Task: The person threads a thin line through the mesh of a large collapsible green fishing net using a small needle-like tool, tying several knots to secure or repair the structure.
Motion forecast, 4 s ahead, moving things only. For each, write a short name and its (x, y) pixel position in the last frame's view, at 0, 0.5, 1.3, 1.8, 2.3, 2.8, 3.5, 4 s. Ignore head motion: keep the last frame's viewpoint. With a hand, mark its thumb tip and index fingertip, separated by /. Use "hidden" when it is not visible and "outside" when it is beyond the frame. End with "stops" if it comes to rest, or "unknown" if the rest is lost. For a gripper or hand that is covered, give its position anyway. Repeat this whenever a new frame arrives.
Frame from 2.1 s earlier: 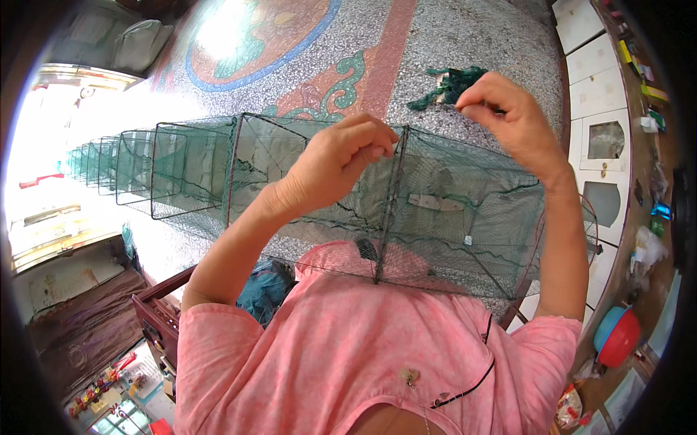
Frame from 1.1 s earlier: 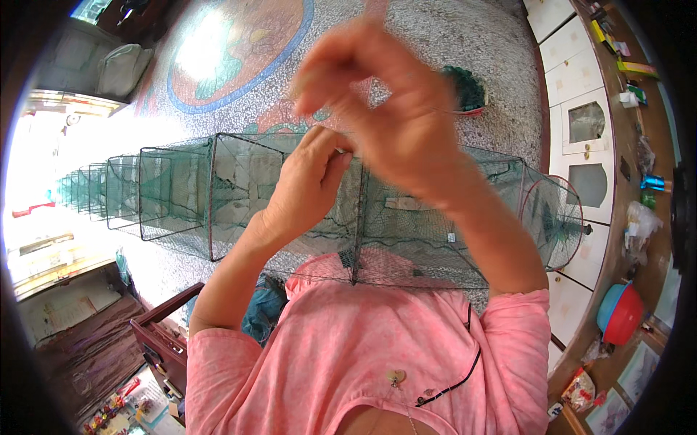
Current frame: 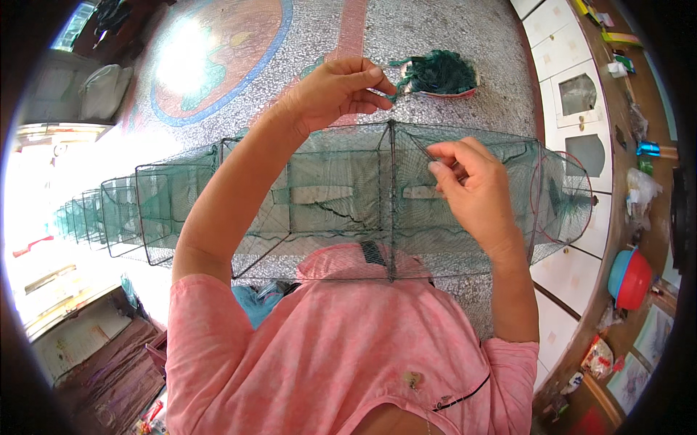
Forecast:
thin dark netting needle with line: (423, 150) (396, 117) (414, 139) (425, 153) (409, 128) (470, 93) (438, 150) (421, 129)
left hand: (377, 70)/(385, 81) (392, 102)/(392, 113) (407, 132)/(413, 125) (394, 82)/(396, 92) (410, 102)/(407, 110) (403, 92)/(409, 94) (418, 86)/(419, 97) (423, 106)/(421, 114)
right hand: (437, 167)/(435, 154) (406, 137)/(409, 126) unknown

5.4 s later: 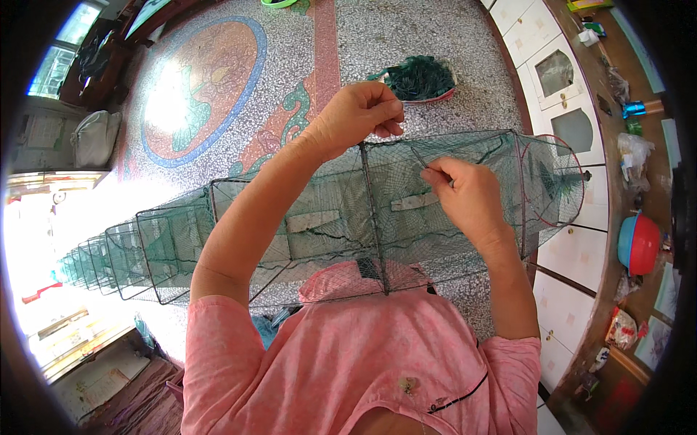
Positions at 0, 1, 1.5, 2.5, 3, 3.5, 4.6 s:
thin dark netting needle with line: (420, 159) (468, 102) (451, 155) (429, 156) (422, 145) (451, 127) (480, 145)
left hand: (402, 105)/(402, 116) (406, 113)/(409, 109) (418, 113)/(414, 117) (418, 111)/(417, 116) (421, 124)/(415, 129) (418, 103)/(418, 102) (427, 105)/(423, 111)
right hand: (428, 174)/(435, 173) (513, 79)/(498, 79) (456, 158)/(457, 157) (432, 165)/(437, 164) (429, 154)/(434, 153) (472, 98)/(471, 98) (482, 152)/(478, 141)

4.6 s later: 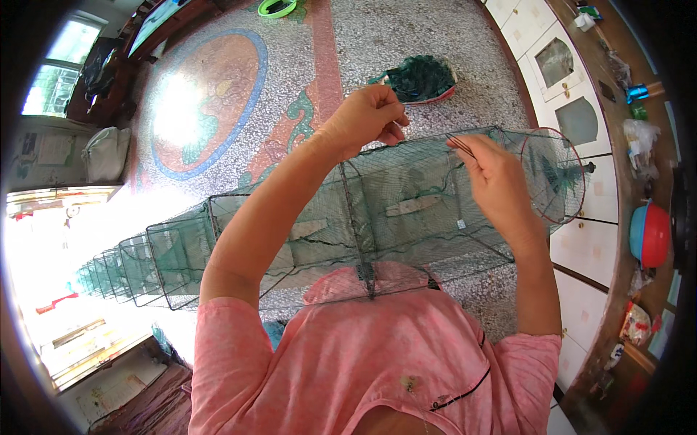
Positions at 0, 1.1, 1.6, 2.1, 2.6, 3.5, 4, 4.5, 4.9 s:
thin dark netting needle with line: (460, 146) (457, 134) (428, 157) (423, 145) (405, 129) (613, 161) (437, 159) (431, 149) (416, 119)
long collapsible green fishing net: (339, 223) (342, 222) (342, 225) (344, 223) (366, 213) (344, 219) stops
left hand: (405, 110)/(403, 116) (410, 144)/(408, 139) (416, 135)/(409, 137) (414, 130)/(412, 132) (393, 106)/(402, 104) (419, 123)/(419, 130) (409, 99)/(412, 110) (417, 119)/(417, 127) (412, 102)/(413, 108)
right hand: (463, 153)/(458, 142) (444, 145)/(453, 140) (441, 170)/(444, 159) (425, 159)/(429, 142) (404, 136)/(412, 131) unknown

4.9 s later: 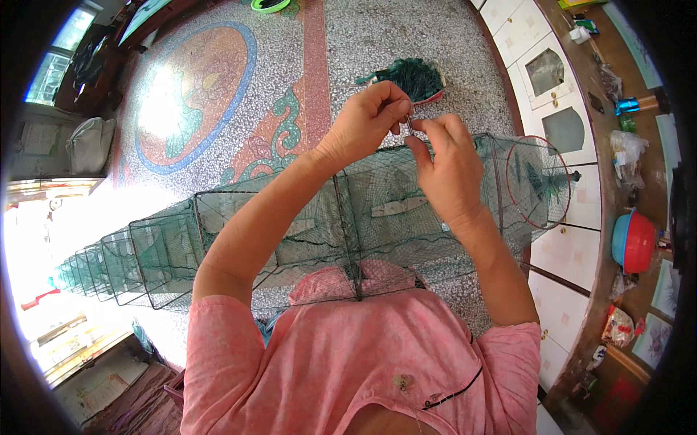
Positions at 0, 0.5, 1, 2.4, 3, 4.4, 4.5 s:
thin dark netting needle with line: (409, 123) (470, 104) (610, 145) (427, 147) (443, 102) (450, 169) (449, 169)
left hand: (406, 105)/(407, 112) (413, 122)/(412, 123) (427, 147)/(425, 144) (422, 121)/(419, 130) (425, 107)/(425, 115) (432, 100)/(431, 110) (431, 100)/(431, 110)
right hand: (415, 140)/(425, 131) (524, 65)/(510, 59) unknown

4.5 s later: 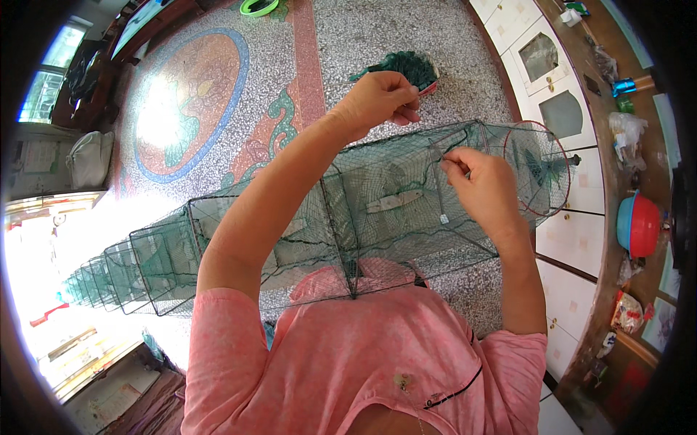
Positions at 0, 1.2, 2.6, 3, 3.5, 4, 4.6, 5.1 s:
thin dark netting needle with line: (439, 159) (438, 107) (448, 154) (436, 138) (436, 110) (487, 102) (535, 149) (456, 150)
left hand: (416, 90)/(417, 100) (422, 97)/(420, 103) (430, 91)/(429, 100) (430, 111)/(428, 116) (437, 90)/(432, 100) (436, 107)/(434, 102) (448, 110)/(446, 110) (446, 97)/(443, 103)
right hand: (448, 164)/(453, 165) (451, 78)/(454, 87) (454, 160)/(459, 161) (444, 146)/(448, 146) (437, 118)/(442, 115) (539, 63)/(523, 57) (536, 97)/(526, 94) (459, 156)/(466, 161)

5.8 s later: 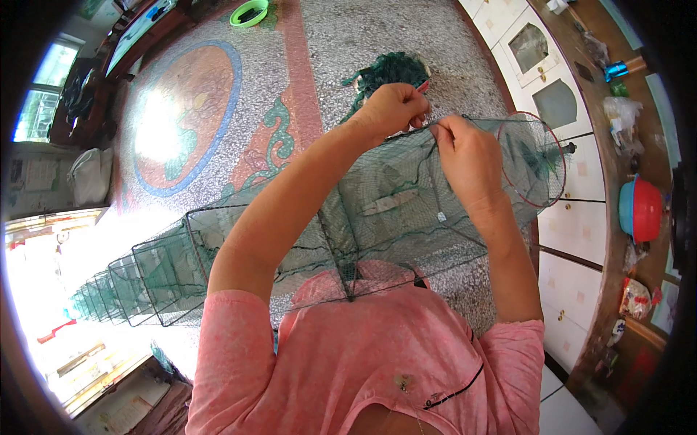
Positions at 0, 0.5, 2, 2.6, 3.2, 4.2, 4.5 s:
thin dark netting needle with line: (431, 125) (445, 103) (449, 135) (438, 126) (443, 113) (528, 122) (463, 145)
left hand: (431, 104)/(427, 110) (429, 90)/(429, 97) (443, 103)/(440, 104) (442, 107)/(438, 117) (432, 90)/(434, 98) (447, 99)/(445, 103) (455, 97)/(450, 101)
right hand: (437, 128)/(444, 130) (457, 71)/(459, 76) (454, 144)/(461, 148) (446, 131)/(450, 131) (440, 79)/(448, 81) (527, 115)/(529, 123) (471, 149)/(480, 152)

